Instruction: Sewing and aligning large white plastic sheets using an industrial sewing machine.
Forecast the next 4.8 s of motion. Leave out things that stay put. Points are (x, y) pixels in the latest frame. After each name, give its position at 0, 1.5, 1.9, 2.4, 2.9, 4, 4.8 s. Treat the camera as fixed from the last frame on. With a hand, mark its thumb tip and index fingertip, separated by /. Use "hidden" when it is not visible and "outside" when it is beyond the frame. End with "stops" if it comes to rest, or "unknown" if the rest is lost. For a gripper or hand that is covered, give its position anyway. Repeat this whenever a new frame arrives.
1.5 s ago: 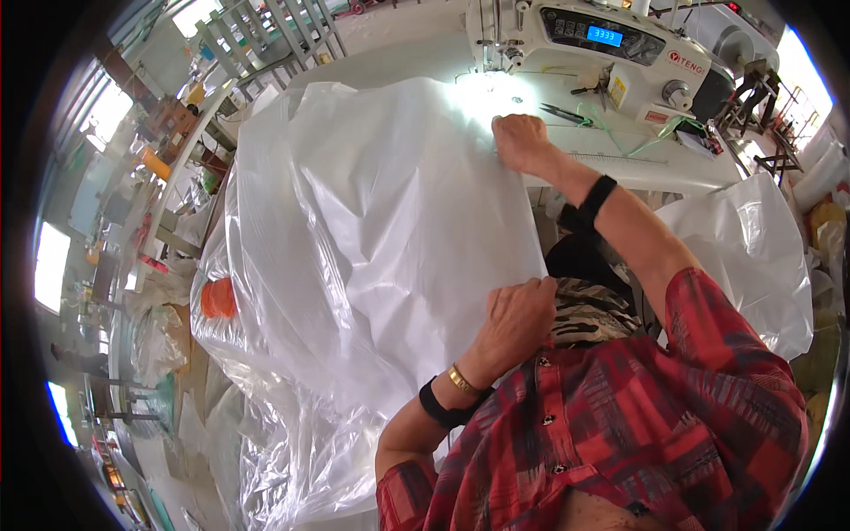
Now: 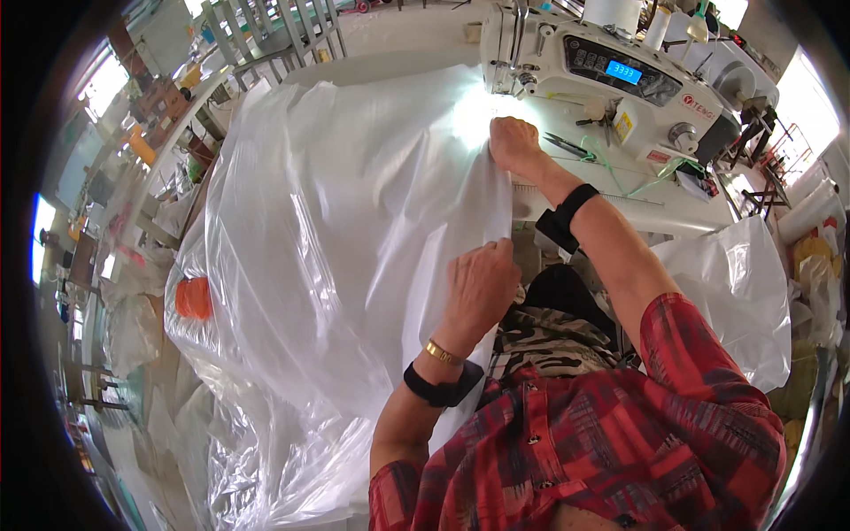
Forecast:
large white plastic sheet with clear liner: (348, 259) (347, 248) (354, 263) (366, 256) (384, 272) (373, 283) (377, 303)
left hand: (506, 261)/(500, 265) (498, 225)/(489, 228) (492, 291)/(475, 268) (440, 347)/(447, 330) (348, 303)/(352, 290) (341, 293)/(350, 277) (466, 349)/(459, 346)
right hand: (502, 145)/(502, 143) (497, 148)/(495, 137) (520, 211)/(519, 208) (454, 333)/(440, 318) (515, 328)/(504, 335) (455, 329)/(456, 321) (485, 405)/(486, 396)

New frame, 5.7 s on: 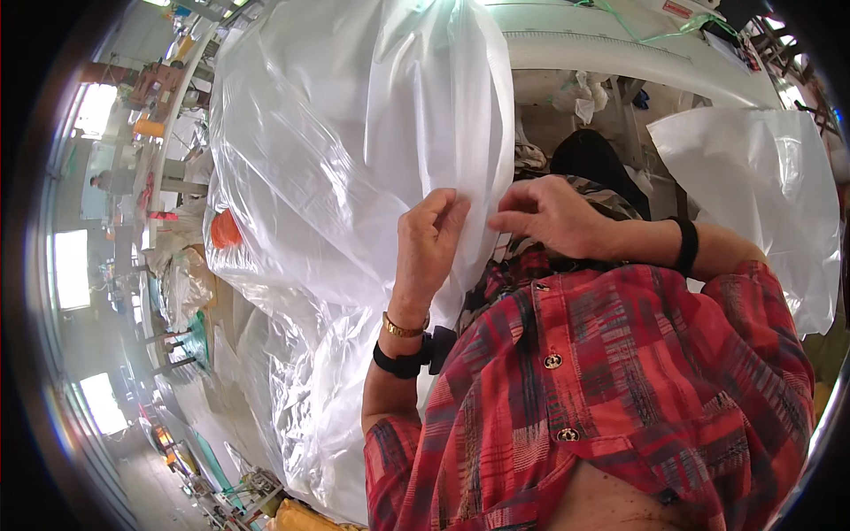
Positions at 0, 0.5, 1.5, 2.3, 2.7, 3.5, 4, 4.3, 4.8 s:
large white plastic sheet with clear liner: (356, 186) (357, 182) (355, 121) (335, 150) (340, 158) (343, 154) (335, 143) (335, 151) (331, 138)
left hand: (466, 202)/(458, 209) (471, 204)/(466, 206) (426, 197)/(422, 204) (497, 222)/(491, 225) (509, 217)/(501, 220) (531, 235)/(524, 229) (506, 185)/(500, 180) (507, 155)/(497, 152) (500, 146)/(495, 142)
right hand: (491, 219)/(504, 219) (477, 236)/(487, 242) (432, 162)/(428, 145) (477, 18)/(481, 20) outside (503, 32)/(502, 29) (490, 11)/(487, 10) (488, 3)/(494, 2) (482, 14)/(480, 11)

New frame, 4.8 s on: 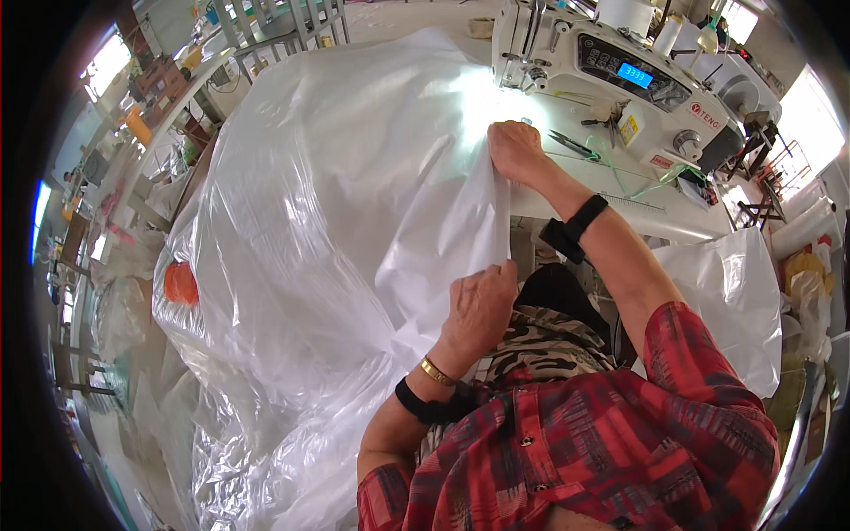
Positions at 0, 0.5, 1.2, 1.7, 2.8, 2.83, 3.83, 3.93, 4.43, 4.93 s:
large white plastic sheet with clear liner: (339, 239) (342, 249) (346, 228) (346, 238) (391, 257) (389, 255) (393, 258) (394, 260) (423, 262) (396, 261)
left hand: (506, 286)/(503, 282) (524, 257)/(518, 259) (505, 237)/(501, 234) (504, 234)/(494, 217) (420, 214)/(410, 184) (421, 214)/(409, 184) (414, 215)/(398, 216) (418, 203)/(400, 202) (388, 221)/(372, 217) (380, 211)/(358, 203)
right hand: (501, 149)/(499, 145) (506, 136)/(514, 131) (504, 152)/(502, 152) (516, 166)/(515, 156) (570, 277)/(571, 295) (565, 282)/(573, 299) (444, 243)/(448, 249) (437, 257)/(443, 265) (458, 332)/(452, 336) (442, 272)/(439, 279)

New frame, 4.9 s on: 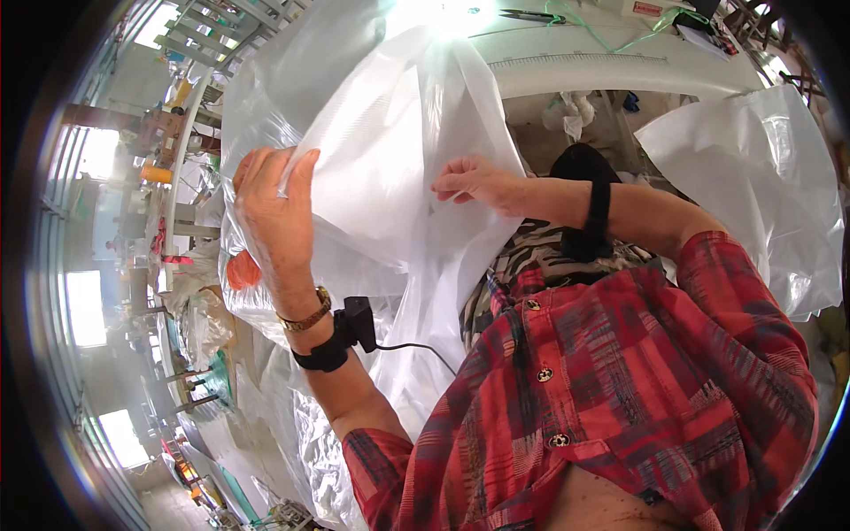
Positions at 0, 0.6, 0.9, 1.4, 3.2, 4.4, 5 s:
large white plastic sheet with clear liner: (365, 186) (368, 183) (367, 185) (356, 187) (339, 208) (355, 210) (357, 207)
left hand: (313, 153)/(294, 156) (302, 152)/(284, 153) (340, 168)/(320, 164) (384, 196)/(375, 198) (401, 196)/(391, 195) (455, 205)/(450, 226) (443, 213)/(437, 222)
right hand: (431, 181)/(434, 188) (438, 177)/(440, 180) (456, 193)/(454, 198) (463, 227)/(470, 249) (456, 196)/(458, 202) (467, 262)/(476, 252) (531, 226)/(525, 217)

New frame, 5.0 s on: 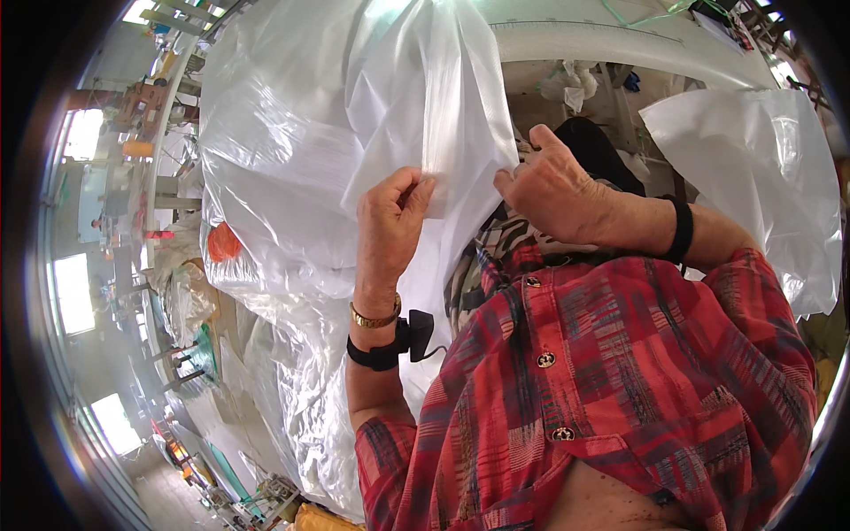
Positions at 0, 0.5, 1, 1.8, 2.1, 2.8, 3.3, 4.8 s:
large white plastic sheet with clear liner: (339, 173) (337, 173) (337, 179) (341, 171) (347, 161) (294, 106) (312, 144) (309, 214)
left hand: (432, 180)/(425, 190) (424, 177)/(419, 184) (442, 178)/(437, 184) (460, 179)/(464, 186) (440, 185)/(436, 196) (410, 169)/(414, 175) (444, 199)/(444, 207) (446, 199)/(420, 178)
right hand: (526, 198)/(520, 188) (488, 178)/(482, 132) (481, 219)/(485, 208) (480, 250)/(475, 232) (481, 180)/(473, 163) (340, 196)/(332, 191) (469, 69)/(472, 77) (447, 166)/(435, 149)

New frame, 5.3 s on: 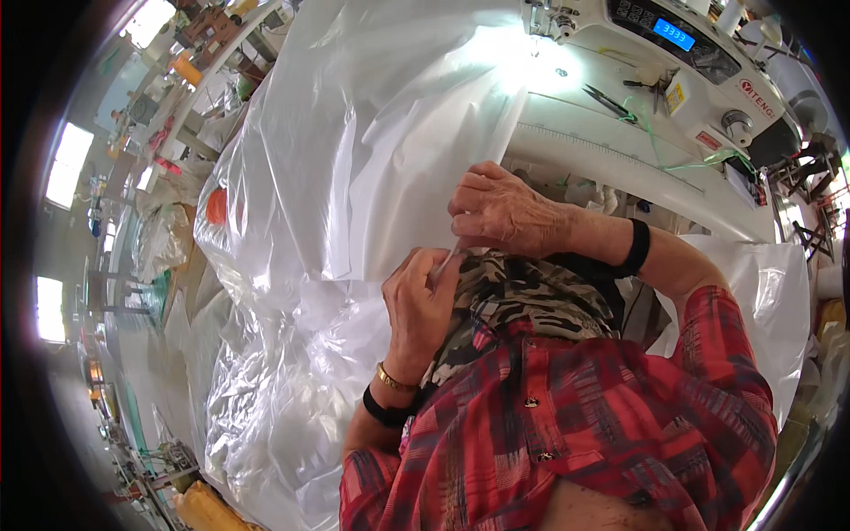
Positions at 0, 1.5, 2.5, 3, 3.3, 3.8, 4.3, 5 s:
large white plastic sheet with clear liner: (339, 212) (340, 188) (347, 191) (347, 193) (351, 198) (373, 191) (391, 145) (386, 132)
left hand: (455, 258)/(445, 260) (419, 251)/(425, 230) (412, 234)/(408, 237) (416, 246)/(416, 228) (438, 267)/(430, 236) (498, 281)/(507, 270) (507, 276)/(501, 280) (495, 223)/(491, 226)
right hand: (467, 249)/(465, 235) (510, 116)/(515, 113) (521, 90)/(526, 86) (520, 87)/(525, 84) (520, 86)/(526, 80) (521, 85)/(527, 73) (520, 103)/(534, 85) (518, 103)/(532, 89)

